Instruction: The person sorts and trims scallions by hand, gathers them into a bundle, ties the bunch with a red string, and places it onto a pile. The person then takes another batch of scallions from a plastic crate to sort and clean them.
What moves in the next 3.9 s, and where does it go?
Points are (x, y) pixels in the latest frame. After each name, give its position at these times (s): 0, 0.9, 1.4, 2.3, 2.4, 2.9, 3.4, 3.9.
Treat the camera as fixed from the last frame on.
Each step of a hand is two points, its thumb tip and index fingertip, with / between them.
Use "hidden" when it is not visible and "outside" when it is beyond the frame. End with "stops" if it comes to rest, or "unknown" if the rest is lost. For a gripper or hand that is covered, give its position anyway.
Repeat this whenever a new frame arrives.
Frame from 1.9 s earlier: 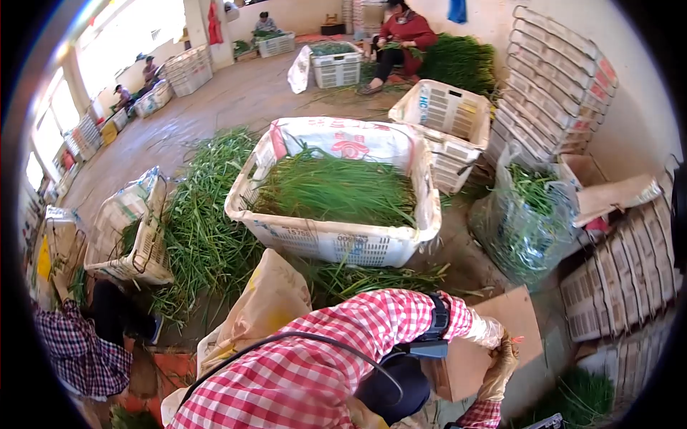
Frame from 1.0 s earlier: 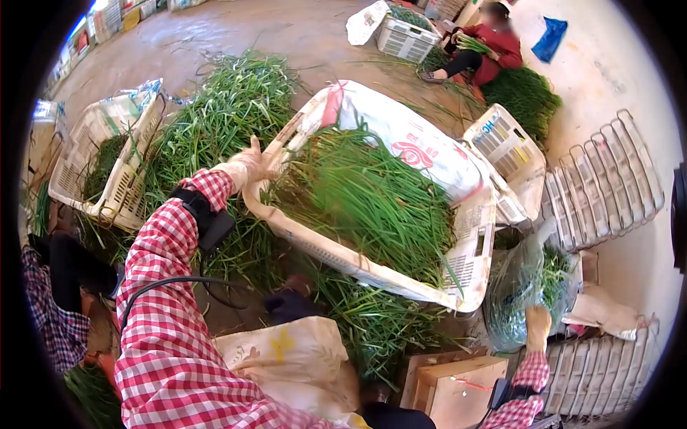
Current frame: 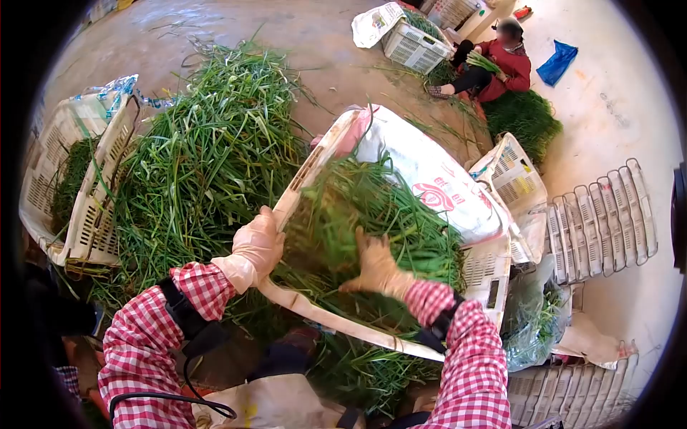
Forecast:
white plastic crate with sack liner: (384, 231) (383, 238) (394, 242) (407, 286) stops
large bunch of scallions: (370, 231) (374, 231) (391, 236) (503, 212) (579, 211) (475, 309) (426, 351) (426, 380)
left hand: (279, 236)/(263, 211) (280, 233)/(267, 217) (285, 222)/(269, 183) (517, 216)/(541, 229) (561, 204)/(582, 216) (524, 316)/(542, 294) (433, 395)/(456, 369) unknown
right hand: (343, 289)/(363, 228) (341, 293)/(364, 238) (410, 286)/(429, 245) (525, 266)/(515, 242) (597, 267)/(587, 241) (533, 399)/(590, 318) outside outside

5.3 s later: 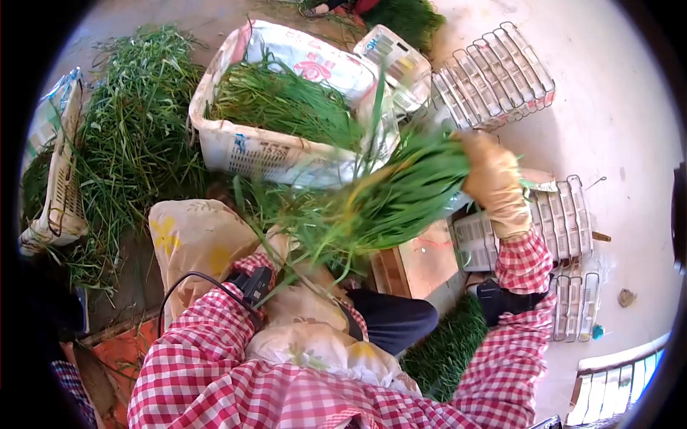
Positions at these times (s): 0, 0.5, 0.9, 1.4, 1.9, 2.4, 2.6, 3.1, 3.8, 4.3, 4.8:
large bunch of scallions: (392, 198) (405, 190) (406, 197) (426, 180) (475, 185) (466, 206) (449, 207) (426, 203) (499, 172) (462, 182) (453, 190)
clump of wilted scallion leaves: hidden hidden hidden hidden hidden hidden hidden (280, 254) (170, 141) hidden hidden
left hand: (279, 223)/(289, 223) (281, 211)/(296, 217) (273, 228)/(282, 229) (271, 229)/(281, 234) (287, 70)/(322, 74) (386, 236)/(399, 255) (352, 254)/(355, 271) (288, 259)/(307, 249) (158, 112)/(194, 105) (78, 127)/(78, 115) (256, 116)/(261, 105)
right hand: (462, 155)/(460, 144) (480, 150)/(477, 137) (481, 170)/(472, 164) (486, 171)/(483, 167) (548, 154)/(552, 137) (572, 187)/(564, 174) (563, 180)/(556, 170) (547, 168)/(540, 158) (568, 149)/(566, 143) (531, 163)/(528, 153) (500, 162)/(501, 151)

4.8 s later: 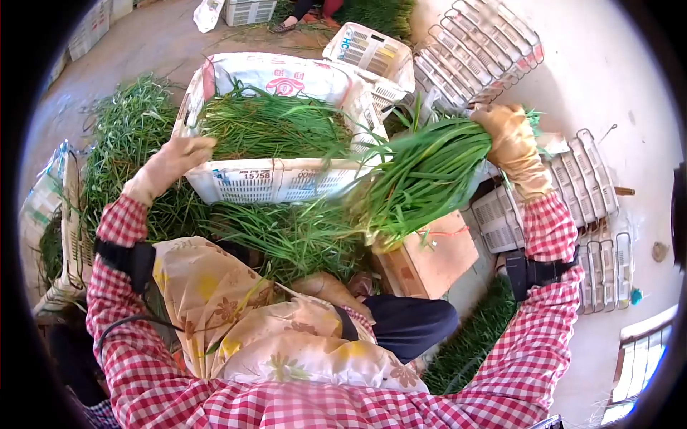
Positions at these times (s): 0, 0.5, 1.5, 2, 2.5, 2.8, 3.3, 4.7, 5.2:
large bunch of scallions: (427, 177) (441, 182) (489, 172) (470, 190) (447, 184) (449, 180) (438, 174) (456, 201) (468, 193)
left hand: (205, 155)/(212, 141) (337, 175)/(371, 182) (104, 215)/(123, 199) (296, 143)/(318, 128) (306, 245)/(340, 221) (230, 223)/(234, 242) (79, 216)/(89, 198) (288, 259)/(299, 271) (108, 224)/(114, 214)
right hand: (476, 131)/(473, 118) (556, 113)/(564, 94) (567, 124)/(555, 114) (575, 139)/(568, 121) (560, 144)/(551, 125) (556, 132)/(545, 119) (549, 131)/(539, 120) (558, 144)/(543, 131) (554, 135)/(539, 128)

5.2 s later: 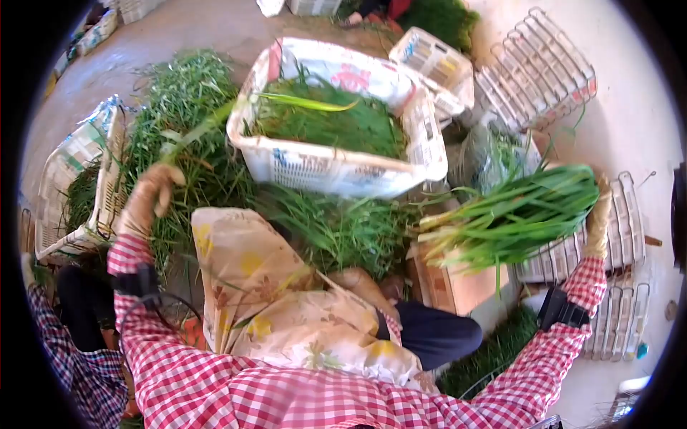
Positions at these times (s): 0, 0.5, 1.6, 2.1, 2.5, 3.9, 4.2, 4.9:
large bunch of scallions: (513, 217) (469, 216) (490, 53) (383, 147) (383, 171) stops
small handful of scallions: hidden hidden hidden hidden hidden (285, 255) (293, 270) (297, 272)
left hand: (158, 182)/(165, 173) (203, 173)/(208, 146) (334, 268)/(329, 258) (310, 252)/(303, 250) (291, 236)/(302, 221) (289, 280)/(291, 276) (297, 291)/(299, 282) (299, 292)/(304, 281)
right hand: (600, 175)/(587, 166) (539, 183)/(535, 175) (560, 62)/(568, 59) (404, 169)/(416, 154) (384, 248)/(396, 233) (342, 269)/(339, 268) (326, 251)/(322, 219) (325, 256)/(321, 234)

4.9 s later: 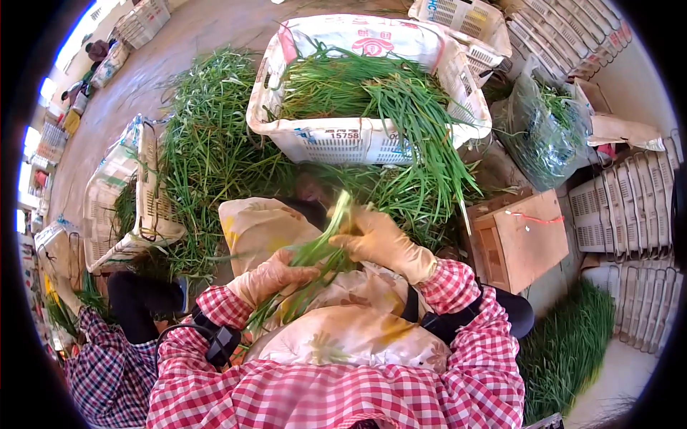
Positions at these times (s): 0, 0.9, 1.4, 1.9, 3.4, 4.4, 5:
small handful of scallions: (311, 255) (307, 256) (310, 239) (358, 223) (502, 217) (548, 211) hidden
left hand: (316, 276)/(325, 264) (313, 283)/(315, 279) (321, 259)/(328, 257) (344, 237)/(355, 240) (450, 211)/(444, 226) (379, 234)/(372, 235) (377, 90)/(364, 109)
right hand: (337, 237)/(335, 213) (346, 237)/(355, 236) (379, 211)/(374, 203) (396, 190)/(386, 179) (497, 177)/(486, 151) (540, 221)/(544, 222) (431, 85)/(447, 98)

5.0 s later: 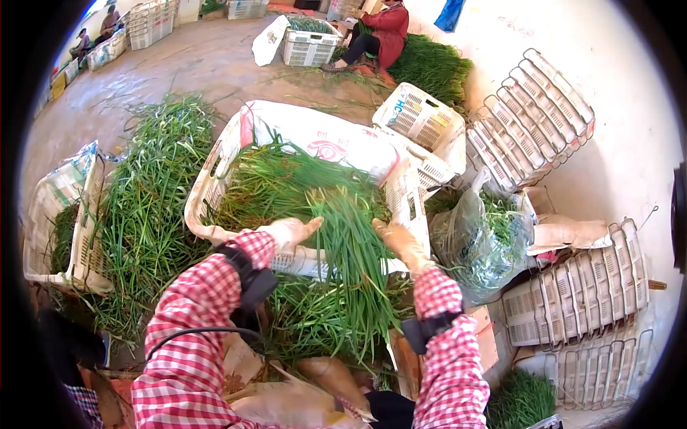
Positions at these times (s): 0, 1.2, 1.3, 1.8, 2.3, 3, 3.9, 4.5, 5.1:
large bunch of scallions: (352, 257) (301, 293) (299, 287) (243, 341) (259, 371) (240, 354) (263, 360) (280, 363) (253, 356)
left hand: (319, 220)/(303, 232) (292, 321)/(309, 322) (287, 324)/(302, 323) (214, 428)/(231, 391) (228, 425)/(232, 403) (221, 425)/(223, 402) (223, 421)/(224, 399) (244, 426)/(246, 402) (236, 426)/(235, 396)
right hand: (376, 221)/(390, 230) (296, 407)/(283, 370) (319, 424)/(299, 394) (307, 375)/(314, 351) (371, 356)/(363, 363) (373, 337)/(373, 322) (401, 299)/(401, 294) (496, 321)/(477, 333) (333, 367)/(343, 345)

